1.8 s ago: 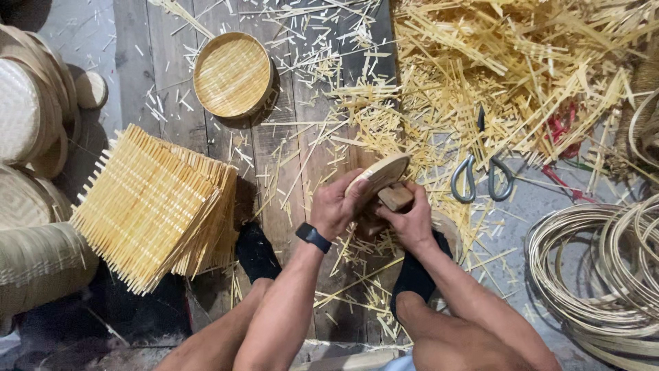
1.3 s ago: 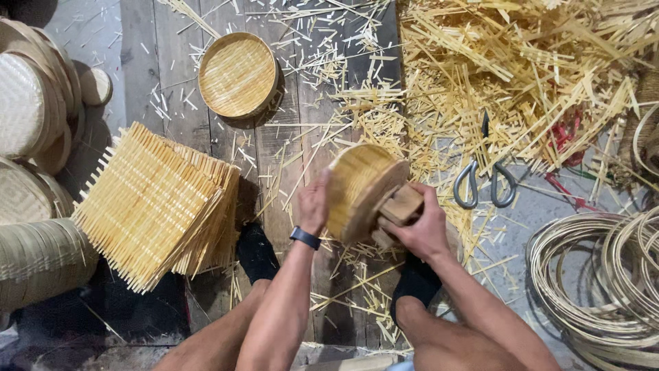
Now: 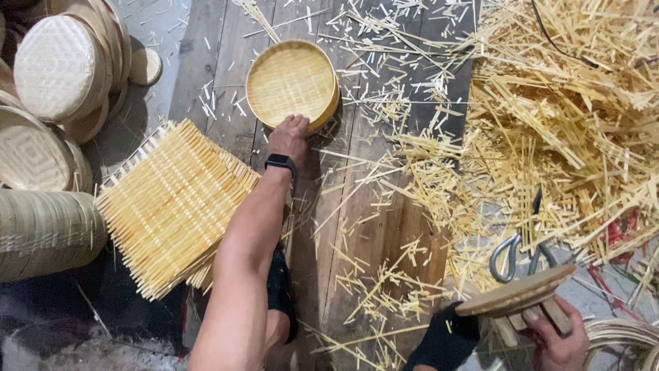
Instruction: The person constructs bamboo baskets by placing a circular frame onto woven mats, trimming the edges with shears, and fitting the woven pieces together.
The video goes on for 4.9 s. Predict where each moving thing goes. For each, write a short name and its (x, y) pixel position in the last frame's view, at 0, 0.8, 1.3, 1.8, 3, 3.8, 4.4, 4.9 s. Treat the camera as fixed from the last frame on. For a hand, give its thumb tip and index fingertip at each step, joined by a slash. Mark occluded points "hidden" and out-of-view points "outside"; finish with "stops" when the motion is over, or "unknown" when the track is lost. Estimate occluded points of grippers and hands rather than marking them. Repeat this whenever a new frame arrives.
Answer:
round wooden mold with handle: (517, 295) (467, 281) (429, 264) (392, 236) (391, 234) (391, 234) hidden hidden
round woven bamboo basket: (292, 85) (288, 89) (310, 99) stops
woven bamboo mat: (175, 206) (175, 206) (175, 206) (175, 206) (165, 179) (130, 182) (407, 245) (405, 241)
left hand: (296, 130)/(306, 120) (294, 133)/(305, 125) (366, 206)/(362, 199) (254, 224)/(229, 198) (170, 206)/(170, 204) (128, 212)/(121, 214) (396, 298)/(392, 275) (358, 236)/(347, 226)
right hand: (533, 313)/(545, 299) (482, 299)/(496, 273) (460, 269)/(447, 242) (437, 262)/(430, 261) (452, 272)/(441, 273) (458, 272)/(446, 273) (446, 264)/(450, 253) (452, 265)/(465, 256)

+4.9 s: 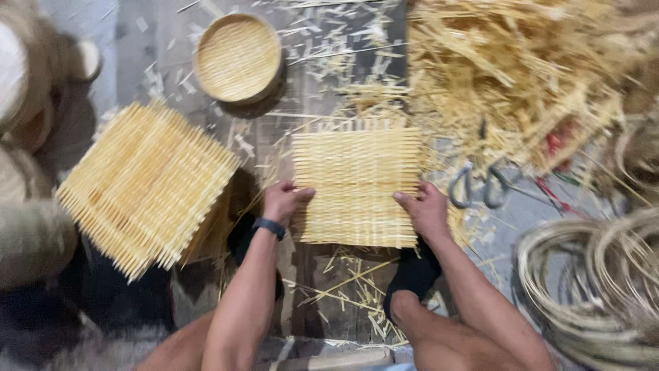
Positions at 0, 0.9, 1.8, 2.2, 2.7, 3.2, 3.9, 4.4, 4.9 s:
woven bamboo mat: (356, 187) (369, 173) stops
thin bamboo hoop: hidden outside (545, 252) (425, 262) (391, 265) (358, 200) (362, 177) stops
left hand: (312, 191)/(301, 185) (307, 168)/(284, 154) (376, 147)/(380, 145) (373, 181)/(390, 185) (330, 153)/(342, 194) (304, 148)/(305, 160) (317, 175)/(313, 170) (321, 175)/(316, 171) (323, 182)/(317, 180)
right hand: (397, 194)/(408, 185) outside (619, 273)/(623, 270) (399, 213)/(408, 186) (347, 191)/(362, 182) (415, 150)/(420, 175) (409, 171)/(414, 164) (411, 174)/(418, 169) (414, 177)/(420, 173)

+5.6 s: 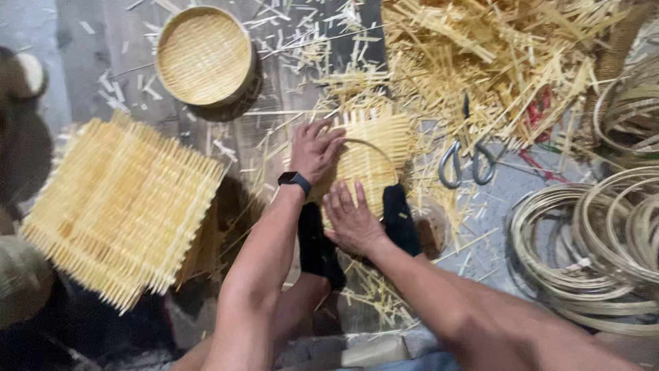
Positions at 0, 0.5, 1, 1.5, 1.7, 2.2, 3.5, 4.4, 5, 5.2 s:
round wooden mold with handle: hidden hidden hidden (366, 179) (364, 179) (370, 166) (375, 179) (367, 182) (366, 187) (363, 186)
woven bamboo mat: (355, 168) (347, 175) (349, 175) (362, 180) (359, 179) (366, 169) (369, 180) (362, 184) stops
metal shears: (466, 150) (466, 150) (466, 150) (463, 151) (453, 153) (450, 214) (409, 163) (395, 161) (407, 162) (396, 159)
left hand: (342, 142)/(342, 133) (342, 125)/(341, 130) (355, 149)/(341, 130) (359, 231)/(362, 205) (373, 206)/(356, 148) (381, 186)/(360, 136) (383, 208)/(382, 158) (385, 186)/(360, 147) (380, 208)/(386, 163) (378, 206)/(383, 170)
right hand: (326, 232)/(327, 197) (354, 123)/(366, 137) (399, 119)/(401, 133) (460, 179)/(475, 172) (448, 181)/(463, 168) (443, 223)/(452, 212) (421, 171)/(438, 161) (415, 162)/(427, 158) (418, 164)/(433, 158) (415, 161)/(426, 158)

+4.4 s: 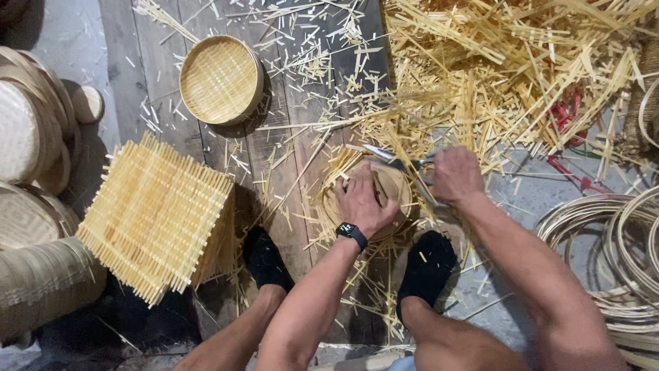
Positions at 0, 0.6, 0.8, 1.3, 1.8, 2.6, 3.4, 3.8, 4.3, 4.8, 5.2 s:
round wooden mold with handle: (368, 196) (365, 201) (364, 199) (361, 194) (364, 199) (360, 197) (364, 195) (368, 206) (378, 190) stops
woven bamboo mat: (364, 197) (363, 202) (363, 200) (361, 195) (364, 199) (360, 197) (364, 197) (368, 207) (378, 192) stops
metal shears: (412, 169) (424, 171) (411, 168) (421, 168) (424, 169) (426, 172) (448, 163) (511, 227) (533, 149) (505, 151) (505, 151)
woven bamboo offcut strip: hidden hidden hidden hidden hidden (389, 174) (364, 181) (419, 118) (425, 100) (432, 78) (432, 78)
left hand: (390, 199)/(363, 159) (383, 222)/(390, 176) (383, 219)/(389, 182) (387, 200)/(354, 166) (384, 221)/(377, 175) (391, 201)/(359, 172) (382, 222)/(373, 186) (384, 172)/(394, 155) (381, 168)/(357, 139) (384, 149)/(377, 149) (363, 140)/(358, 142)
right hand: (432, 171)/(447, 166) (434, 173)/(452, 167) (431, 170)/(445, 166) (436, 167)/(449, 172) (446, 164)/(455, 166) (448, 179)/(455, 170) (452, 169)/(468, 169) (488, 234)/(507, 240) (522, 131)/(540, 131) (417, 178)/(423, 182) (420, 175)/(430, 178)

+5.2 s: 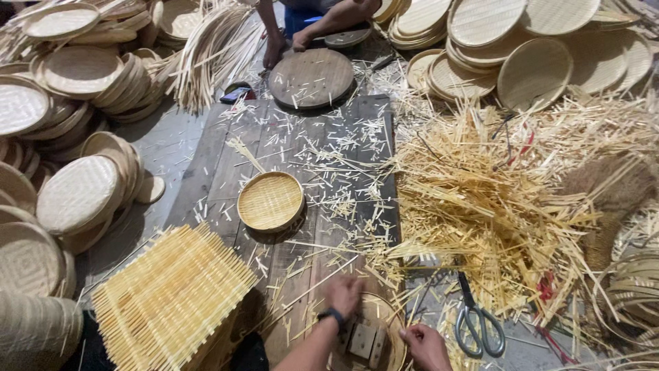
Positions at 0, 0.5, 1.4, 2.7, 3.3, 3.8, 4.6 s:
round wooden mold with handle: (364, 338) (366, 333) (364, 311) (382, 310) hidden hidden (351, 305)
woven bamboo mat: (364, 336) (366, 334) (364, 313) (301, 269) (354, 303) (355, 304) (265, 192)
left hand: (358, 285)/(353, 287) (339, 306)/(331, 306) (355, 346)/(357, 338) (260, 256)/(272, 269) (320, 264)/(321, 272) (396, 333)/(390, 312) (275, 225)/(282, 220)
right hand: (401, 333)/(409, 339) (403, 336)/(409, 343) (388, 338)/(391, 344) (404, 318)/(392, 312) (402, 323)/(398, 328) outside (391, 368)/(394, 369)

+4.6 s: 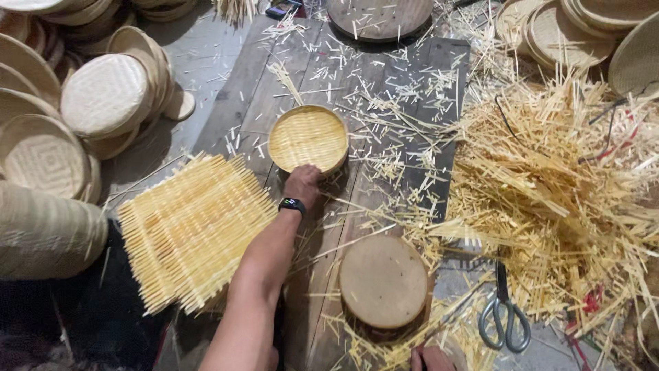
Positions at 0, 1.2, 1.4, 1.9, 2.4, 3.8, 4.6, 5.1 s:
woven bamboo mat: (201, 231) (208, 224) (208, 205) (389, 291) (390, 284) (390, 275) stops
left hand: (311, 179)/(319, 174) (241, 268)/(229, 244) (221, 211)/(225, 219) (375, 355)/(387, 338) (346, 271)/(341, 262) (335, 249)/(313, 237) (314, 240)/(286, 228) (311, 238)/(284, 226)
right hand: (411, 345)/(414, 346) (418, 354)/(422, 353) (421, 346)/(427, 346) (437, 309)/(433, 304) (428, 303)/(433, 306) outside outside outside

